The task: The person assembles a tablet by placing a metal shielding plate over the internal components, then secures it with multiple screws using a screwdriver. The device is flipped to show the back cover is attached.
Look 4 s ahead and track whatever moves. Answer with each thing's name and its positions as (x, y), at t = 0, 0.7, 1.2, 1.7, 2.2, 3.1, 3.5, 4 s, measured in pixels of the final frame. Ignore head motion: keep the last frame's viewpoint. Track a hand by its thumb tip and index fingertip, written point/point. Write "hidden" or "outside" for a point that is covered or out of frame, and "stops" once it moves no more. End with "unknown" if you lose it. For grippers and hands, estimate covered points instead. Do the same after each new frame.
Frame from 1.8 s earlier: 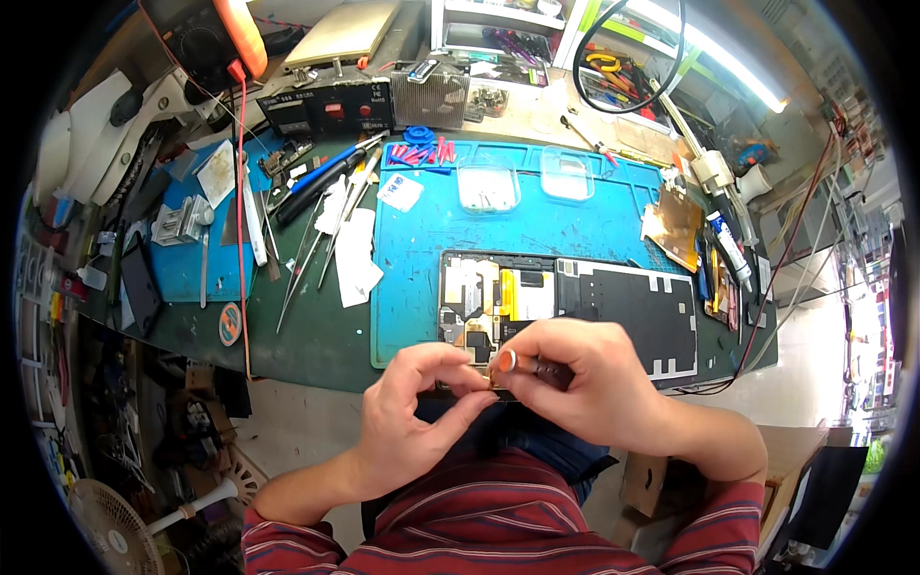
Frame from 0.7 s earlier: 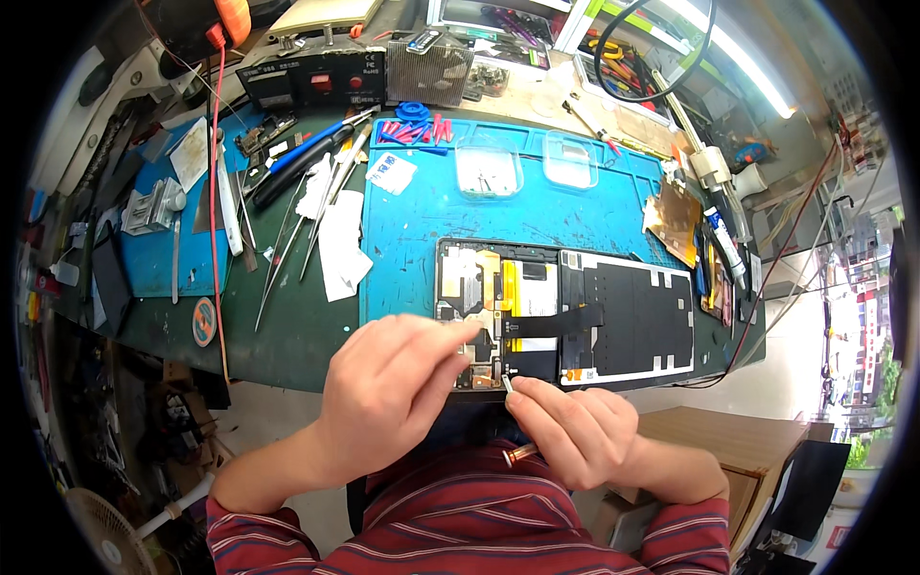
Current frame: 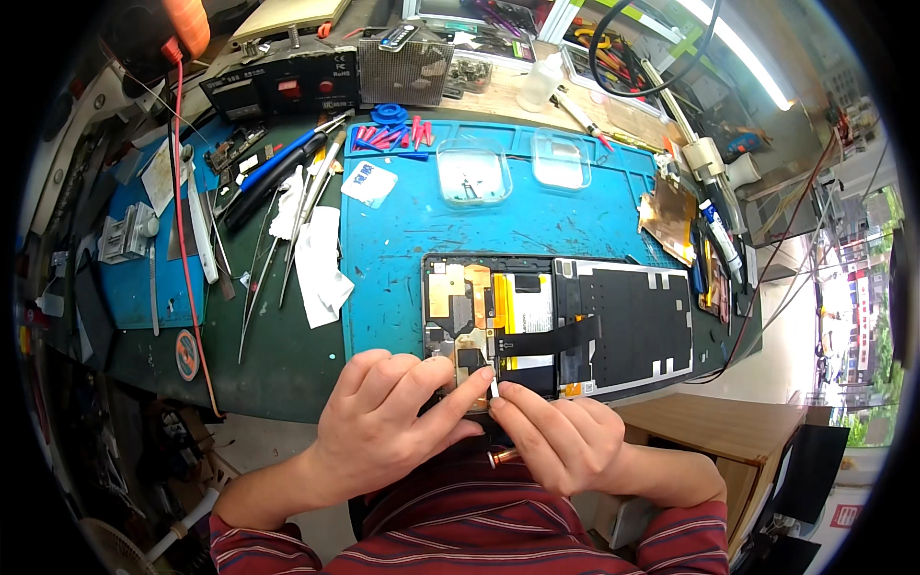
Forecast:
copper-coloured precision screwdriver: (506, 456) (513, 462) (519, 463) (514, 460) (541, 470) (565, 145) (548, 160) (564, 170)
left hand: (464, 428)/(483, 379) (457, 418)/(485, 380) (454, 417)/(487, 384) (446, 420)/(484, 389) (437, 412)/(480, 391) (386, 312)/(410, 265) (429, 213)/(434, 184) (477, 226)/(465, 207)
right hand: (519, 419)/(507, 393) (523, 427)/(503, 399) (522, 436)/(508, 401) (507, 446)/(502, 402) (534, 441)/(529, 409) (535, 145)/(557, 90) (521, 153)/(544, 107) (532, 175)/(558, 110)

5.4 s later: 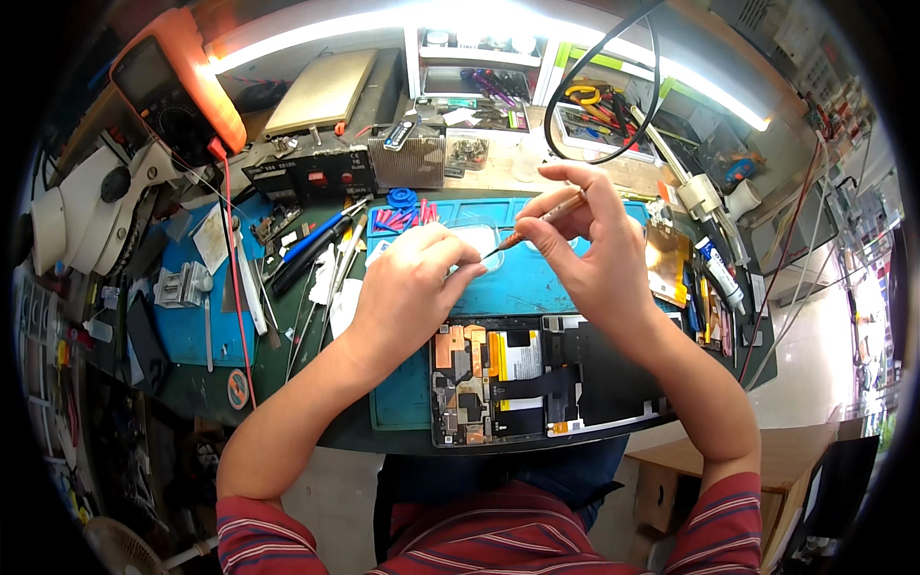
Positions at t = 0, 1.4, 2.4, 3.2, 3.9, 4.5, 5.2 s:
copper-coloured precision screwdriver: (539, 224) (512, 420) hidden hidden hidden hidden hidden
left hand: (476, 270)/(468, 261) (462, 445)/(492, 427) (452, 448)/(481, 422) (460, 442)/(483, 424) (456, 442)/(467, 433) (455, 442)/(462, 431) (450, 442)/(473, 425)
right hand: (523, 225)/(539, 175) (507, 438)/(489, 390) (500, 457)/(477, 419) (495, 465)/(485, 434) (499, 476)/(471, 443) (507, 477)/(470, 442) (520, 452)/(491, 418)

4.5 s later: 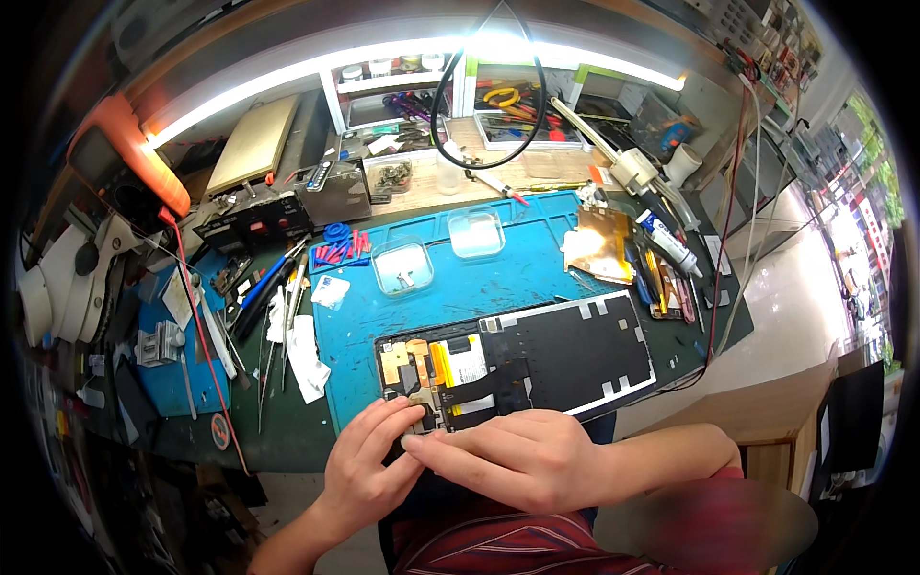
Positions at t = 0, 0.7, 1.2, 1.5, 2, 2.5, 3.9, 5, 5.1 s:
copper shielding plate with yellow tape: (598, 247) (598, 247) (594, 246) (600, 235) (489, 366) (388, 373) (440, 385) (449, 384) (449, 384)
left hand: (423, 452)/(426, 441) (419, 454)/(435, 434) (421, 451)/(442, 434) (420, 453)/(442, 434) (405, 443)/(374, 371) (344, 407)/(324, 350) (426, 450)/(407, 393) (428, 447)/(424, 389) unknown
right hand: (467, 477)/(418, 447) (472, 452)/(426, 421) (606, 247)/(625, 214) (627, 202)/(626, 199) (522, 307)/(514, 295) (555, 313)/(557, 286) (565, 337)/(564, 297) (577, 306)/(568, 300) (576, 306)/(567, 300)

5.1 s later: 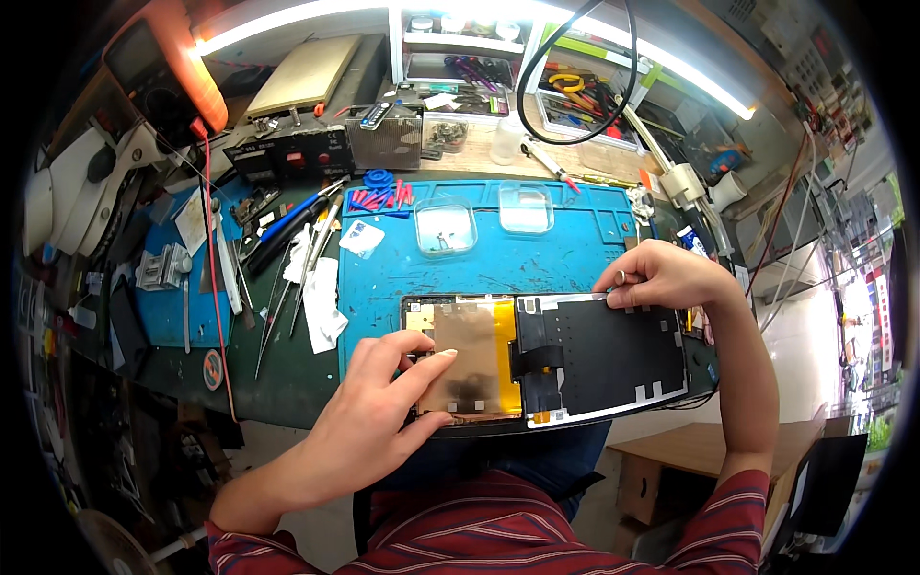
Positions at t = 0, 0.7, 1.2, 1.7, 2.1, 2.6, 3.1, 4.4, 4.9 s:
copper-coloured precision screwdriver: hidden (622, 278) (621, 281) (622, 279) (624, 279) (623, 278) hidden hidden (494, 385)
right hand: (609, 304)/(600, 296) (613, 306)/(612, 293) (611, 311)/(611, 298) (614, 308)/(613, 296) (615, 308)/(614, 296) (613, 308)/(613, 297) (612, 306)/(616, 291) (522, 385)/(505, 348) (518, 376)/(497, 342)

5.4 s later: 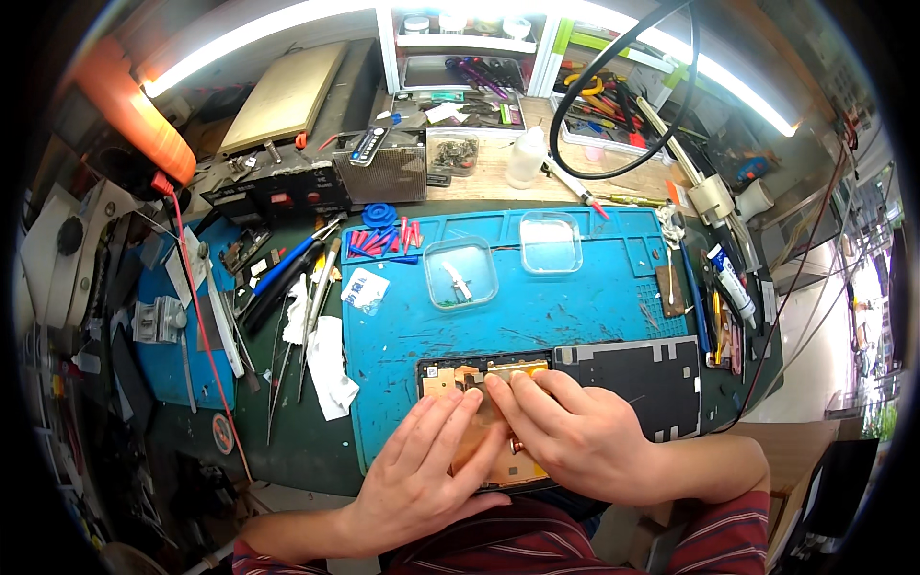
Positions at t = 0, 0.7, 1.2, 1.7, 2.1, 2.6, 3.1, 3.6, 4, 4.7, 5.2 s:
copper-coloured precision screwdriver: (517, 444) (514, 438) (581, 375) (552, 244) (508, 241) (520, 263) (491, 350) (496, 393) (489, 377) (476, 378) (474, 375)
copper shielding plate with yellow tape: (492, 423) (493, 425) (509, 437) (506, 429) (508, 431) (497, 451) stops
left hand: (501, 496)/(497, 428) (500, 498)/(501, 413) (493, 495)/(499, 419) (517, 479)/(499, 416) (513, 480)/(497, 422) (436, 385)/(427, 359) (431, 376)/(422, 368) (442, 400)/(445, 387) (429, 405)/(461, 378) (498, 502)/(499, 439) (504, 497)/(497, 431)
right hand: (532, 425)/(506, 379) (531, 425)/(512, 374) (557, 375)/(549, 340) (546, 240)/(555, 191) (493, 246)/(498, 191) (507, 266)/(512, 195) (483, 357)/(469, 285) (475, 405)/(452, 345) (482, 389)/(446, 332) (473, 401)/(420, 332) (472, 400)/(416, 328)

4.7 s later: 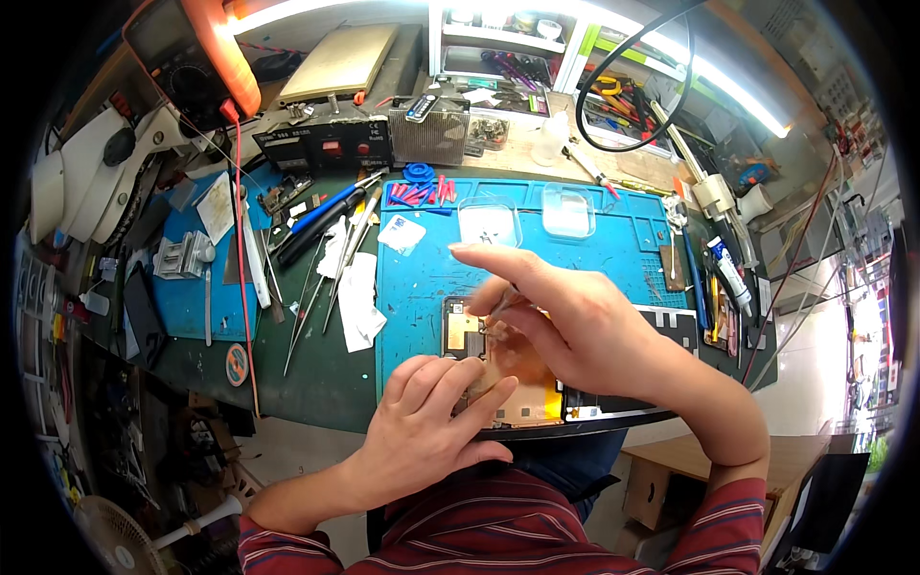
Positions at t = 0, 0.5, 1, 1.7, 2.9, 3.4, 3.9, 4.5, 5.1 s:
copper-coloured precision screwdriver: (503, 305) (502, 301) (497, 305) (563, 207) (521, 206) (518, 204) (541, 199) (577, 263) (612, 281)
left hand: (505, 453)/(512, 384) (512, 449)/(510, 378) (512, 448)/(508, 373) (507, 442)/(505, 389) (438, 270)/(441, 251) (446, 246)/(448, 227) (474, 241)/(468, 233) (509, 312)/(502, 294) (538, 443)/(545, 360)
right hand: (495, 335)/(461, 252) (495, 332)/(458, 247) (494, 329)/(447, 244) (556, 213)/(564, 144) (518, 206)/(521, 157) (516, 206)/(516, 153) (540, 197)/(543, 139) (574, 267)/(585, 191) (601, 291)/(607, 230)

